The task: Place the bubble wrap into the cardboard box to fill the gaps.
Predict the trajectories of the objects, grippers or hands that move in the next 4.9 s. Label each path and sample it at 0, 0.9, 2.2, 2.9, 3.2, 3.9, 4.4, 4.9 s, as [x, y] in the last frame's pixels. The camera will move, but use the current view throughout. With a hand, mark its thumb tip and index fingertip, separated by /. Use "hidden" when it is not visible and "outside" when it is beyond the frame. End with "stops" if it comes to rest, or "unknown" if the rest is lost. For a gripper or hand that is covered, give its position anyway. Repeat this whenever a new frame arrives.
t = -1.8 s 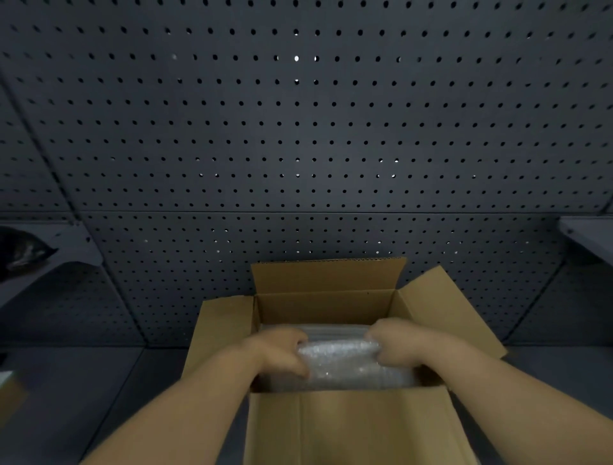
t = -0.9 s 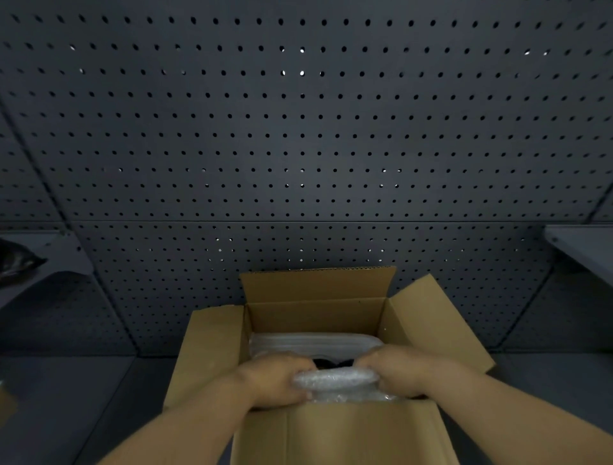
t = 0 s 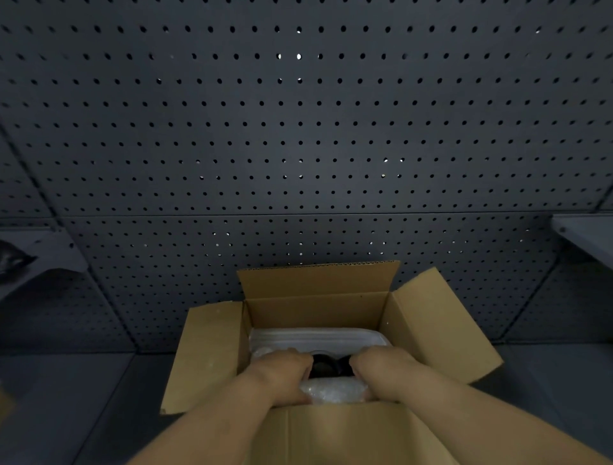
left hand: [315, 394]/[305, 376] [296, 384]/[294, 374] [304, 395]/[306, 383] [297, 400]/[305, 319] [300, 400]/[303, 319] [297, 393]/[304, 324] [311, 403]/[310, 330] [311, 394]/[306, 330]
right hand: [362, 385]/[358, 372] [362, 381]/[362, 377] [360, 388]/[353, 377] [370, 393]/[345, 316] [367, 395]/[342, 320] [349, 390]/[345, 315] [355, 405]/[338, 320] [360, 391]/[349, 315]

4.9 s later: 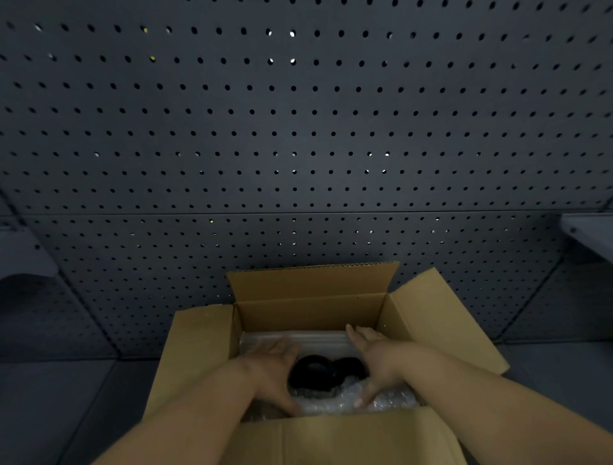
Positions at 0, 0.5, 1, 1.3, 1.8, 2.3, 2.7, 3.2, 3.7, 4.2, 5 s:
left hand: [305, 407]/[300, 335] [308, 415]/[302, 329] [304, 404]/[301, 330] [311, 409]/[294, 325] [309, 406]/[297, 328] [295, 409]/[291, 325] [295, 406]/[289, 328] [309, 398]/[290, 324] [306, 411]/[294, 330] [308, 410]/[293, 330] [300, 410]/[287, 332]
right hand: [357, 401]/[346, 319] [363, 403]/[346, 321] [344, 399]/[342, 320] [344, 407]/[344, 321] [352, 403]/[344, 321] [370, 385]/[345, 319] [360, 398]/[344, 321] [341, 399]/[344, 320] [341, 409]/[344, 322] [341, 412]/[343, 323] [361, 405]/[346, 323]

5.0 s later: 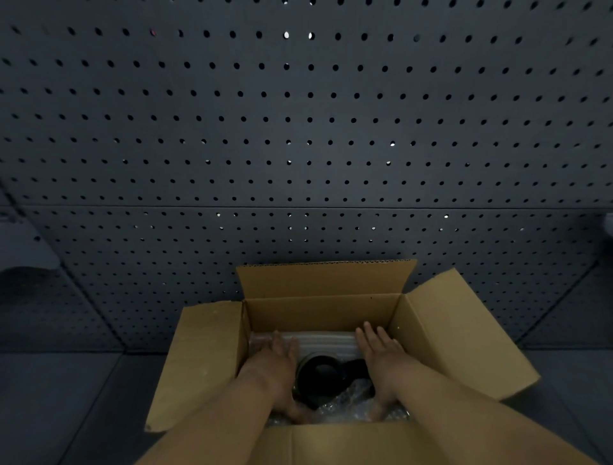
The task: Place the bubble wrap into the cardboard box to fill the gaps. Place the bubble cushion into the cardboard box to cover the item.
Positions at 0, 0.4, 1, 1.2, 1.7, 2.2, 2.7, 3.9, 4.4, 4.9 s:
left hand: [309, 415]/[296, 332] [309, 418]/[295, 333] [303, 422]/[297, 337] [301, 421]/[295, 337] [305, 421]/[296, 334] [298, 415]/[289, 332] [296, 410]/[288, 332] outside/[530, 251] outside outside
right hand: [374, 411]/[358, 324] [366, 410]/[369, 332] [362, 412]/[368, 327] [368, 413]/[364, 329] [375, 422]/[366, 333] [368, 412]/[366, 330] [370, 408]/[367, 327] outside outside outside

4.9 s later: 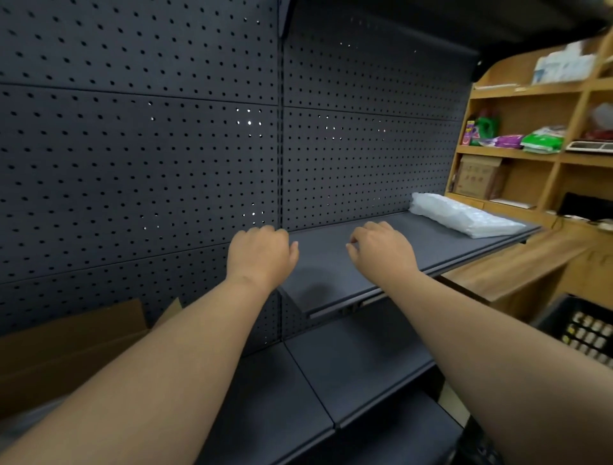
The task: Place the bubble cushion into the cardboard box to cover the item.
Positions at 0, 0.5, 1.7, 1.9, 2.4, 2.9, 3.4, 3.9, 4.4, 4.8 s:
white folded bubble cushion: [463, 216] [463, 216] [463, 216] [463, 216] [456, 220] [449, 219] [404, 204] [290, 223] [221, 271] [146, 294]
left hand: [294, 236]/[275, 243] [356, 214]/[338, 219] [421, 211]/[405, 216] [425, 211]/[410, 217] [417, 212]/[404, 218] [405, 208]/[392, 213] [358, 189]/[345, 197] [239, 197]/[220, 177] [154, 226]/[104, 177] [39, 247]/[16, 259]
right hand: [349, 239]/[354, 235] [394, 218]/[394, 218] [472, 201]/[472, 202] [485, 202]/[490, 204] [470, 223]/[487, 224] [470, 223]/[479, 221] [434, 200]/[422, 187] [324, 218]/[308, 202] [265, 251]/[236, 244] [211, 281]/[154, 266]

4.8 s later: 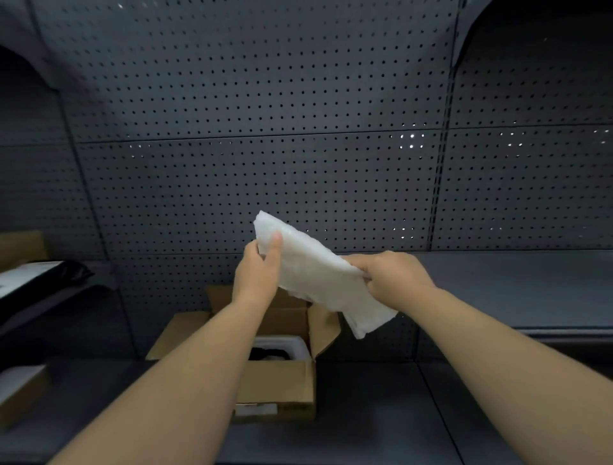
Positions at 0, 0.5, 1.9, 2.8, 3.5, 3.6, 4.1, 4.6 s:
white folded bubble cushion: [319, 273] [241, 274] [222, 293] [253, 331] [253, 335] stops
left hand: [278, 229]/[262, 236] [197, 266]/[199, 273] [186, 305]/[193, 290] [226, 318]/[208, 306] [241, 361]/[255, 323] [242, 364]/[255, 326] [226, 367]/[250, 324] [229, 369]/[253, 323]
right hand: [366, 273]/[329, 254] [310, 291]/[279, 279] [266, 303]/[278, 303] [290, 321]/[303, 300] [265, 358]/[268, 322] [266, 360]/[269, 324] [271, 364]/[265, 323] [273, 363]/[266, 322]

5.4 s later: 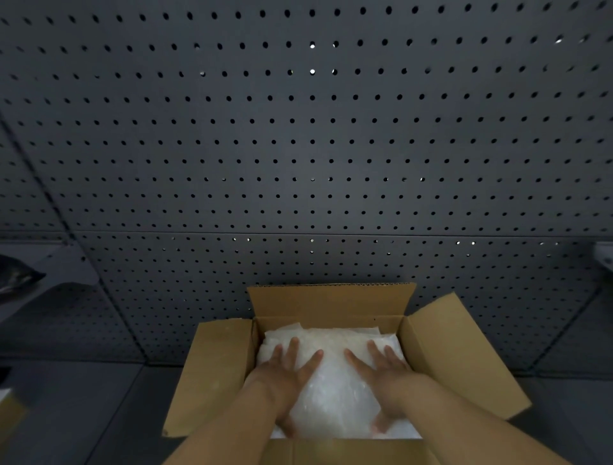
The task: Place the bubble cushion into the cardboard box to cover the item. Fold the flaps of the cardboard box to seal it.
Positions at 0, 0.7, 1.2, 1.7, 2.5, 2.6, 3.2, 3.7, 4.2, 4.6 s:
white folded bubble cushion: [333, 382] [346, 407] stops
brown cardboard box: [337, 383] [340, 389] [341, 394] [347, 389] [335, 389] [335, 388] [342, 388] [348, 388] [346, 393] [344, 403]
left hand: [291, 427]/[321, 345] [272, 333]/[254, 330] [228, 363]/[194, 348] [330, 338]/[322, 294] [245, 358]/[231, 320] [227, 364]/[199, 333] [270, 357]/[254, 319] [316, 376]/[304, 391] [312, 375]/[287, 400] [306, 362]/[300, 333]
right hand: [374, 421]/[345, 346] [425, 315]/[422, 285] [437, 325]/[440, 322] [431, 355]/[417, 342] [368, 383]/[366, 361] [371, 379]/[368, 359] [367, 372]/[370, 350] [377, 329]/[376, 281] [384, 323]/[378, 277] [385, 364]/[377, 337]

